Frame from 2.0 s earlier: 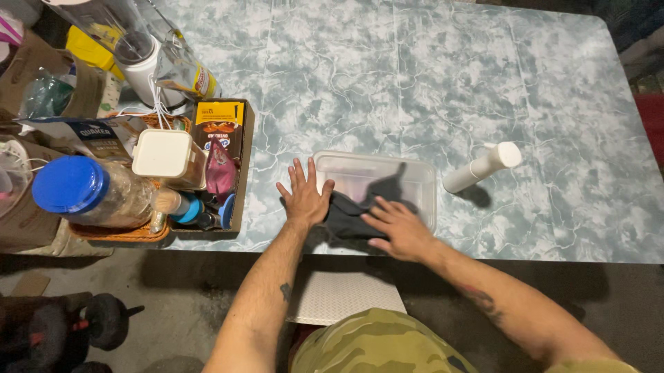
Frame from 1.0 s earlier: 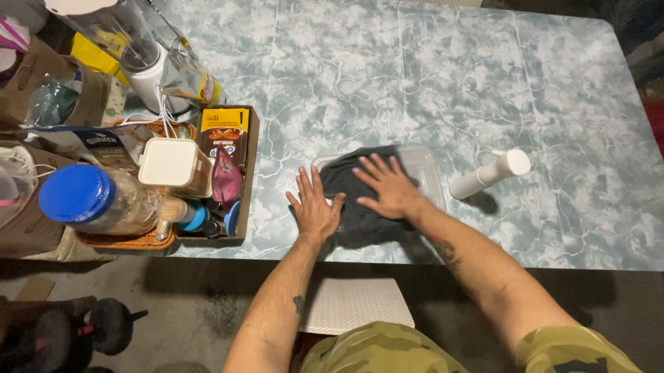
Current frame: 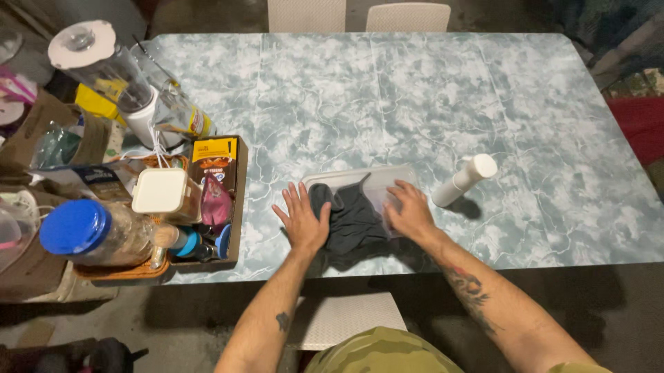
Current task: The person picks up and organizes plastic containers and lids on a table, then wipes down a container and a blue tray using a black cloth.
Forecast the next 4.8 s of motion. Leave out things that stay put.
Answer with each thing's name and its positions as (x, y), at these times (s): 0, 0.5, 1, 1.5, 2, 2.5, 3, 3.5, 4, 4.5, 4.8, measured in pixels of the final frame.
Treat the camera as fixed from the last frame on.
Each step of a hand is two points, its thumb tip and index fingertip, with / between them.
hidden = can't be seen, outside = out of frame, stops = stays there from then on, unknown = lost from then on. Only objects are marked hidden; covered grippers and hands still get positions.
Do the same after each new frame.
black cloth: (349, 220) (339, 213) (336, 187) (325, 206) (329, 198) (344, 193) (311, 212) (336, 206) (336, 196) (305, 228) (317, 232)
clear plastic lidded container: (361, 203) (365, 201) (365, 186) (353, 196) (359, 189) (343, 189) (345, 198) (343, 196) (335, 198) (332, 205) (330, 204)
left hand: (328, 202)/(299, 182) (360, 210)/(351, 185) (358, 176)/(338, 153) (344, 201)/(332, 171) (347, 158)/(325, 167) (379, 187)/(381, 163) (325, 209)/(308, 182) (379, 210)/(367, 180) (375, 210)/(372, 181) (309, 248)/(316, 223) (340, 238)/(350, 214)
right hand: (386, 205)/(388, 190) (397, 207)/(400, 185) (387, 205)/(397, 178) (380, 207)/(385, 177) (378, 203)/(385, 172) (374, 204)/(386, 169) (378, 204)/(387, 172) (382, 206)/(388, 171) (369, 205)/(368, 184) (360, 210)/(364, 182) (361, 211)/(365, 178)

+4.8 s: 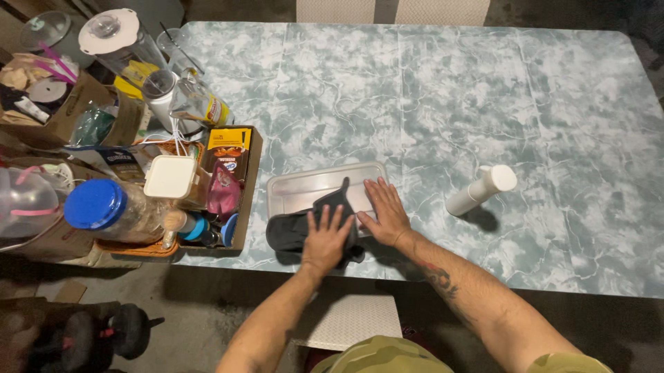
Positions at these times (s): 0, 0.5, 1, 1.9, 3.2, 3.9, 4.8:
black cloth: (315, 229) (365, 224) (371, 216) (386, 229) (358, 157) (341, 185) (314, 194)
left hand: (338, 237)/(351, 215) (344, 208)/(341, 189) (331, 204)/(320, 181) (341, 207)/(322, 178) (342, 213)/(323, 176) (332, 204)/(323, 175) (319, 209)/(312, 180)
right hand: (359, 213)/(367, 180) (360, 212)/(362, 188) (360, 219)/(370, 191) (390, 200)/(380, 203) (345, 160)/(355, 163) (350, 207)/(366, 182) (360, 189)/(363, 177)

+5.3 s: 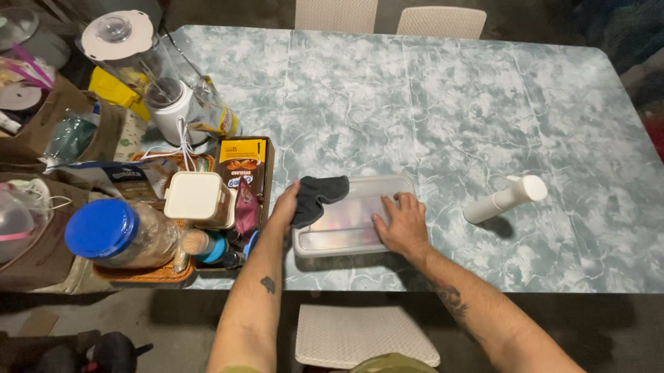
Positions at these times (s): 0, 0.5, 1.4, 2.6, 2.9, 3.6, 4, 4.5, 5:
black cloth: (313, 199) (299, 213) (297, 228) (344, 209) (336, 202) (335, 238) (333, 239) (338, 215) (338, 213)
clear plastic lidded container: (353, 217) (356, 218) (354, 215) (356, 214) (356, 210) (346, 224) (351, 221) (365, 202) (363, 199)
left hand: (297, 179)/(307, 182) (289, 220)/(302, 234) (303, 236)/(300, 238) (368, 232)/(361, 196) (366, 216)/(348, 180) (370, 257)/(363, 229) (357, 268)/(358, 236) (355, 242)/(365, 207) (352, 233)/(361, 212)

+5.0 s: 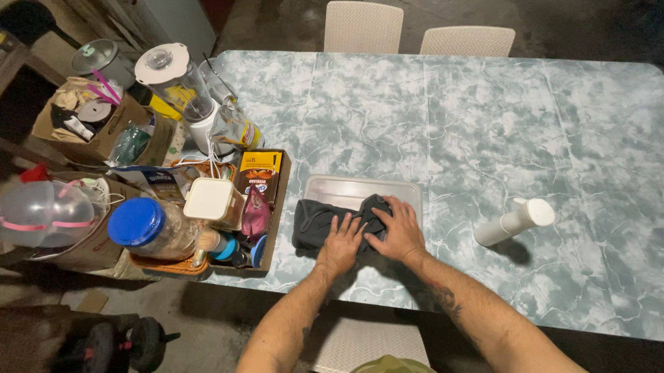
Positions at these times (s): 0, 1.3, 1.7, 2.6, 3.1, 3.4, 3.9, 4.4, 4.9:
black cloth: (340, 224) (309, 304) (283, 321) outside (42, 371) (36, 352) (24, 328) (16, 316) (30, 306)
clear plastic lidded container: (362, 211) (355, 212) (354, 199) stops
left hand: (354, 244)/(363, 224) (292, 291)/(294, 283) (270, 323)/(272, 310) outside outside outside outside outside outside
right hand: (369, 237)/(375, 209) (364, 222)/(376, 199) (308, 299)/(294, 263) outside (41, 362)/(52, 359) (25, 346)/(36, 345) (19, 316)/(28, 316) (18, 306)/(27, 306) (28, 300)/(37, 300)

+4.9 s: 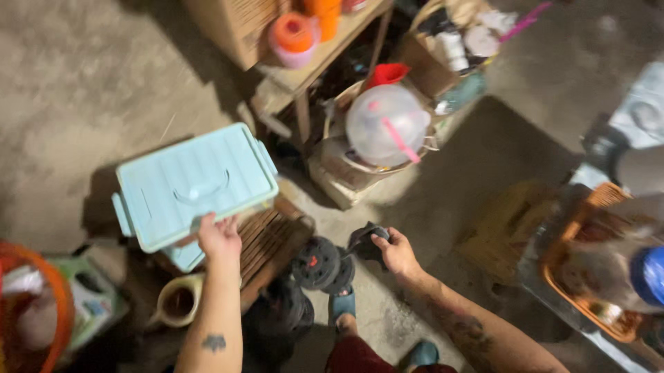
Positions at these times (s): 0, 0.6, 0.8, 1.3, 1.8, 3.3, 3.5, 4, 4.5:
black cloth: (368, 241) outside outside outside outside outside outside outside outside
storage box with light blue lid: (197, 188) (455, 320) outside outside outside outside outside outside outside
left hand: (211, 215)/(213, 214) (397, 323)/(396, 323) outside outside outside outside outside outside outside
right hand: (374, 236)/(374, 239) (568, 368)/(557, 365) outside outside outside outside outside outside outside

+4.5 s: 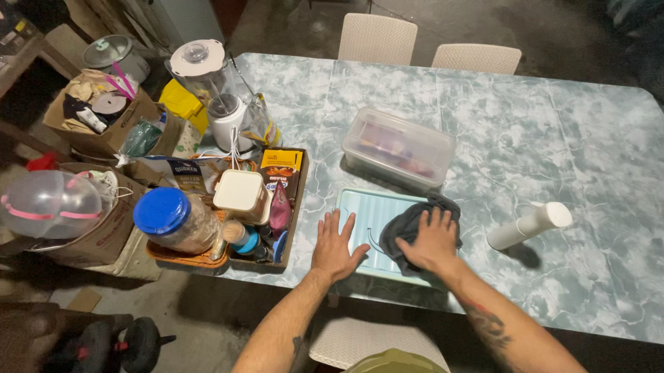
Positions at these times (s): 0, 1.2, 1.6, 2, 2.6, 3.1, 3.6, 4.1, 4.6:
black cloth: (418, 233) (414, 226) (391, 217) (421, 243) (424, 236) (425, 237) (428, 260) (415, 262) (396, 253)
left hand: (367, 246)/(350, 213) (374, 252)/(349, 212) (376, 258)/(347, 211) (374, 249)/(352, 214) (391, 241)/(376, 214) (387, 245)/(379, 217) (388, 245)/(379, 220) (384, 246)/(380, 226) (383, 255)/(379, 229)
right hand: (399, 242)/(429, 211) (404, 219)/(428, 206) (356, 241)/(357, 211) (423, 257)/(443, 229) (422, 254)/(441, 225) (423, 261)/(443, 231) (436, 298)/(446, 270) (392, 303)/(391, 273) (399, 300)/(388, 275)

